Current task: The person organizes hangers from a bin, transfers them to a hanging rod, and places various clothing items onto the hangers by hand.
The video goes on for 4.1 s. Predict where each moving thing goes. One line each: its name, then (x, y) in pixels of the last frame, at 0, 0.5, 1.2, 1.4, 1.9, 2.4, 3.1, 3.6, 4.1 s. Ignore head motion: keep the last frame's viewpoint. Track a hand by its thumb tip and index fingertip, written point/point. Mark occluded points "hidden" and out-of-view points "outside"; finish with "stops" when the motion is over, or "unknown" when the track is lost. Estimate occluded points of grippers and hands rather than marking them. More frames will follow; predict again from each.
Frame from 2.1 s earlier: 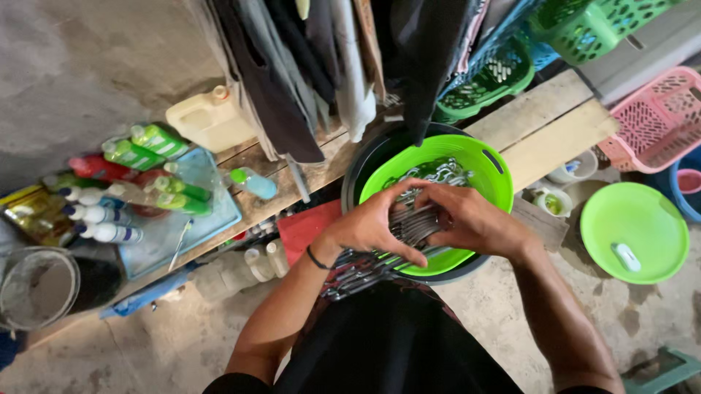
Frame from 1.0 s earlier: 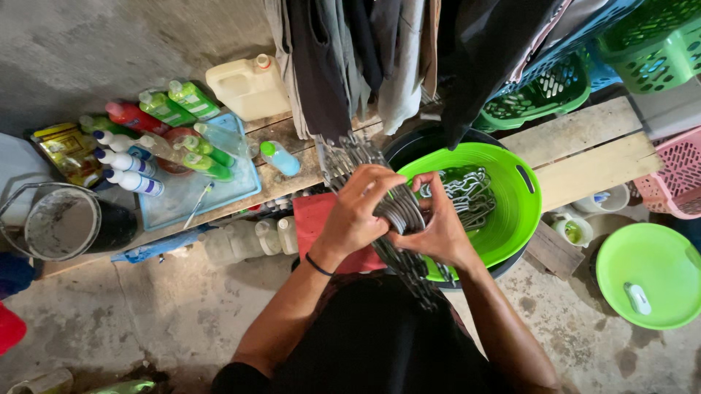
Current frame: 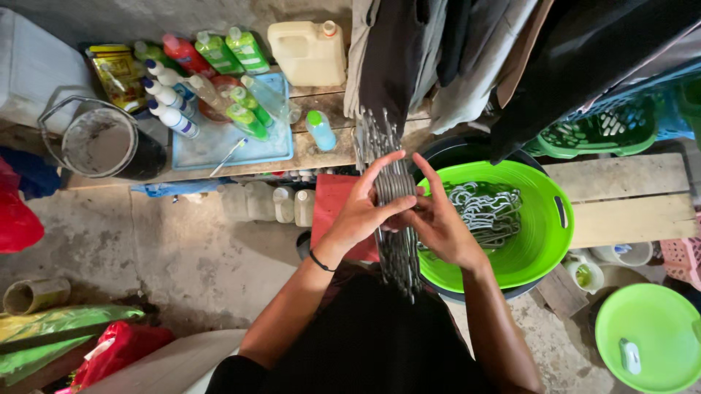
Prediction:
first bunch of gray hangers: (392, 206) (356, 195) (251, 130) (186, 102) (129, 107) (139, 25) outside (195, 8) (188, 3)
single gray hanger: hidden hidden (291, 94) outside outside outside stops
left hand: (410, 204)/(403, 156) (369, 182)/(356, 150) (237, 62)/(231, 35) (165, 36)/(163, 17) (108, 50)/(94, 11) outside outside outside outside
right hand: (402, 216)/(417, 157) (373, 201)/(390, 156) (270, 59)/(278, 9) outside unknown

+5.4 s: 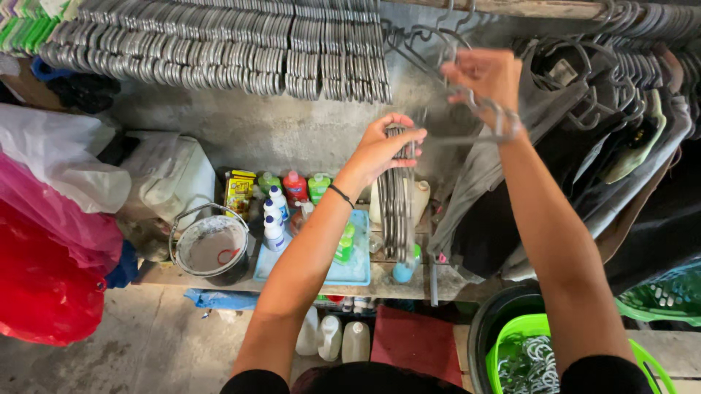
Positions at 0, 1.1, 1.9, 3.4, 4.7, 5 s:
first bunch of gray hangers: (398, 192) (395, 202) (378, 215) (491, 157) (469, 99) (484, 79)
single gray hanger: (422, 46) (422, 46) (381, 60) hidden hidden hidden
single gray hanger: (447, 53) (447, 53) (383, 62) hidden hidden hidden
single gray hanger: (471, 104) (451, 77) (396, 63) hidden hidden hidden
left hand: (420, 134)/(412, 127) (409, 146)/(411, 133) (394, 159)/(395, 147) (522, 68)/(528, 74) (494, 16)/(497, 13) (459, 4)/(462, 9)
right hand: (446, 66)/(452, 56) (453, 14)/outside (386, 21)/outside (497, 113)/(501, 122) (486, 34)/(481, 42) (493, 20)/(486, 31)

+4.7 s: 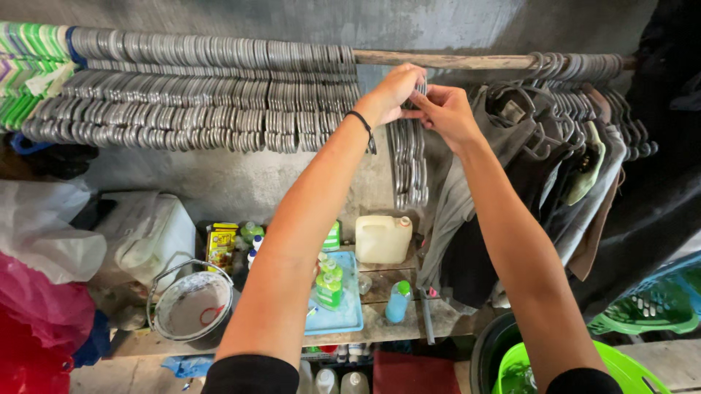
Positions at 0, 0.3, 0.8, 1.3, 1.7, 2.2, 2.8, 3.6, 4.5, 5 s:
first bunch of gray hangers: (409, 148) (419, 130) (419, 138) (411, 139) (415, 136) (411, 114) (407, 102) (409, 104) (400, 105) (386, 107)
left hand: (422, 78)/(425, 75) (392, 67)/(396, 71) (374, 61)/(374, 55) (385, 29)/(383, 25) (388, 32)/(380, 34) (421, 43)/(411, 46) (400, 42)/(396, 32) (397, 67)/(397, 51) (403, 68)/(400, 38) (388, 67)/(388, 40)
right hand: (414, 93)/(411, 100) (420, 81)/(416, 90) (411, 90)/(408, 98) (405, 91)/(402, 98) (408, 91)/(405, 97) (412, 58)/(406, 62) (406, 53)/(404, 51) (407, 55)/(410, 48) (414, 54)/(415, 46) (408, 56)/(413, 47)

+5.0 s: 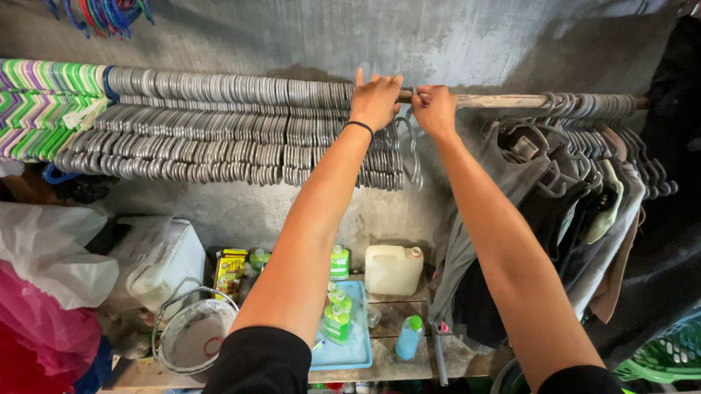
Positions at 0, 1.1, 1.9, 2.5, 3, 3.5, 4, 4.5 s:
left hand: (396, 108)/(396, 83) (402, 140)/(390, 91) (451, 329)/(467, 321) outside outside outside outside outside
right hand: (415, 97)/(420, 89) (406, 114)/(408, 103) (447, 334)/(429, 340) outside outside outside outside outside

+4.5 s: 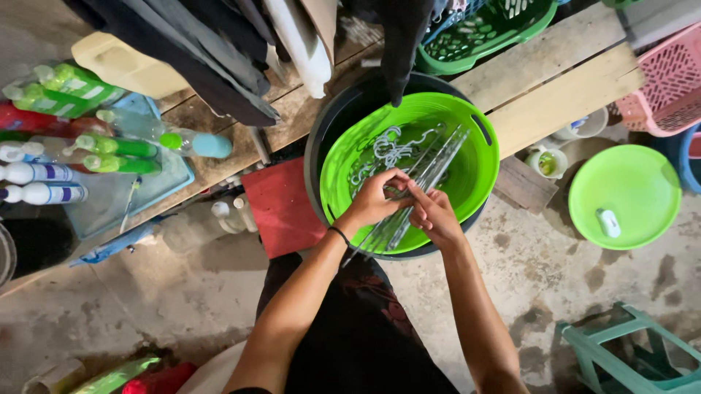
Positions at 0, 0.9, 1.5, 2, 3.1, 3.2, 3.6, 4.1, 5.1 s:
second bunch of gray hangers: (411, 197) (325, 214) (157, 210) outside outside outside outside outside outside
left hand: (412, 203)/(407, 183) (339, 192)/(312, 123) (156, 180)/(112, 136) outside outside outside outside unknown
right hand: (415, 185)/(416, 206) (355, 171)/(352, 177) (163, 155)/(176, 170) outside outside outside outside outside outside

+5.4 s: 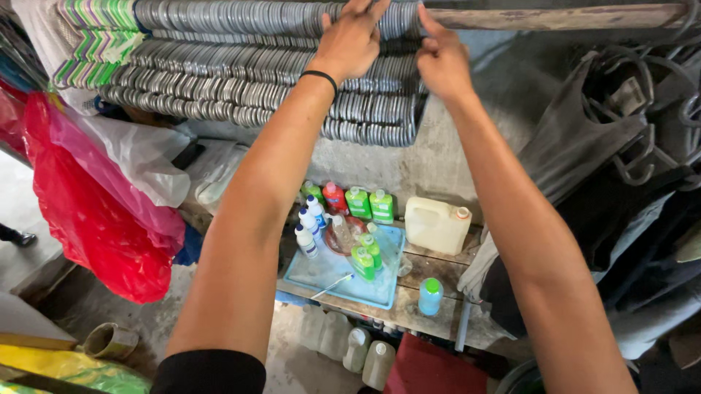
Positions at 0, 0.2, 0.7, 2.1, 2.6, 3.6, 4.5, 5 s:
second bunch of gray hangers: (401, 77) (396, 76) (416, 92) hidden hidden hidden hidden hidden
left hand: (373, 35)/outside (376, 34)/(387, 1) (415, 61)/(410, 30) outside outside outside outside outside
right hand: (428, 54)/(425, 8) (419, 52)/(421, 4) (462, 93)/(463, 74) outside outside outside outside outside

